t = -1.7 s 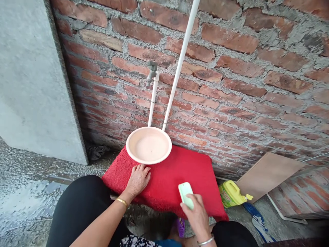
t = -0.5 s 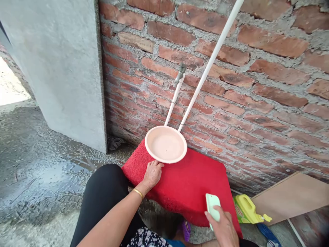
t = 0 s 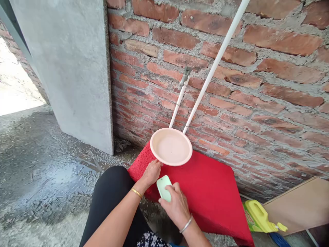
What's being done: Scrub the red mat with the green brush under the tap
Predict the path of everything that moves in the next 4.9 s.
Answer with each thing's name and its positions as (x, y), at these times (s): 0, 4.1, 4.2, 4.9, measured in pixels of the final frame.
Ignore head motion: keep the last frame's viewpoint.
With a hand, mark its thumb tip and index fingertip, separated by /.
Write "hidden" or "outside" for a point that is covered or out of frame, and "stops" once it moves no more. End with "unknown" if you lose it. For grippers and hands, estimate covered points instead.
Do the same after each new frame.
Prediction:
light green scrub brush: (165, 189) (234, 205) (247, 213) (215, 210)
right hand: (164, 199)/(164, 190) (232, 207)/(233, 204) (242, 215)/(245, 213) (215, 221)/(214, 211)

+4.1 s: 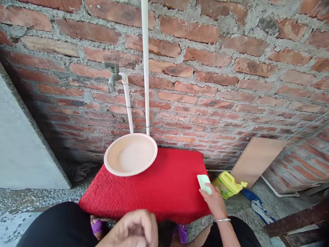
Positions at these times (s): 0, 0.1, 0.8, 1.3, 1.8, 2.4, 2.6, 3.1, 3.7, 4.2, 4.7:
light green scrub brush: (205, 185) (215, 187) (184, 201) (167, 161) (163, 156) (163, 152) (185, 155) (168, 153) (191, 167) (184, 167) (167, 167)
right hand: (203, 188)/(204, 184) (212, 191)/(215, 187) (187, 211)/(185, 202) (202, 178)/(201, 178) (206, 179)/(206, 180) (205, 180)/(206, 181) (206, 179)/(206, 181) (202, 179)/(204, 180) (205, 180)/(206, 181) stops

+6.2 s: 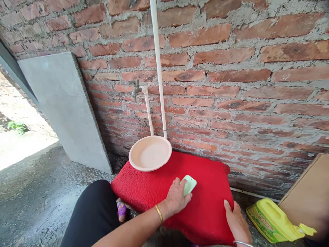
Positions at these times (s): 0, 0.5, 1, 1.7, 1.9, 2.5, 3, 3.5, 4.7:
light green scrub brush: (188, 185) (206, 200) (171, 185) (173, 190) (172, 191) (166, 189) (192, 202) (154, 183) (202, 205)
left hand: (191, 196)/(186, 182) (209, 215)/(202, 194) (171, 194)/(171, 182) (174, 200)/(172, 186) (173, 202)/(171, 188) (166, 198)/(165, 186) (193, 216)/(188, 196) (155, 189)/(154, 179) (204, 219)/(199, 197)

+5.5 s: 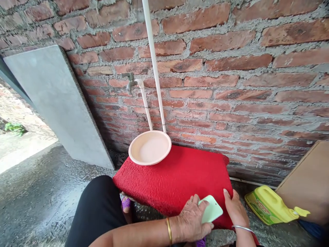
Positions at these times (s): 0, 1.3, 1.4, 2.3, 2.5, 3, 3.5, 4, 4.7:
light green scrub brush: (209, 209) (186, 170) (199, 178) (211, 185) (195, 171) (209, 175) (169, 164) (206, 191) (192, 192)
left hand: (211, 226)/(206, 201) (189, 178)/(185, 168) (202, 189)/(197, 176) (213, 195)/(207, 179) (198, 180)/(193, 170) (212, 184)/(205, 172) (171, 170)/(169, 162) (209, 205)/(204, 186) unknown

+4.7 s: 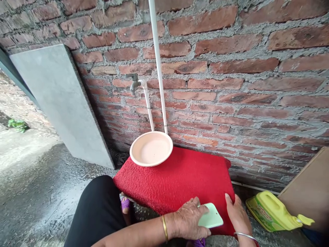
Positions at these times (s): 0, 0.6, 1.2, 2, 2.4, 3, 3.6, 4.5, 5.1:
light green scrub brush: (193, 195) (180, 196) (173, 194) (183, 200) (243, 216) (241, 213) (260, 213) (214, 189) (227, 194)
right hand: (228, 192)/(234, 196) (184, 206)/(184, 194) (175, 205)/(173, 191) (181, 206)/(185, 197) (233, 214)/(242, 212) (237, 215)/(243, 214) (253, 209)/(258, 214) (206, 192)/(212, 188) (219, 194)/(227, 192)

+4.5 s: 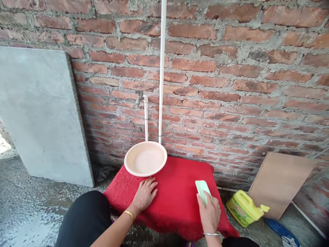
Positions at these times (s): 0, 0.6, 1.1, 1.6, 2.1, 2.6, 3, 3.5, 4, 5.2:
light green scrub brush: (204, 191) (213, 195) (189, 192) (185, 192) (215, 196) (184, 189) (206, 191) (202, 191) (173, 196) (204, 190)
right hand: (198, 195)/(202, 192) (208, 196)/(213, 194) (187, 198)/(189, 192) (184, 199)/(187, 193) (209, 197)/(215, 195) (184, 196)/(186, 190) (202, 194)/(206, 192) (199, 196)/(202, 193) (174, 202)/(176, 195) (200, 192)/(204, 190)

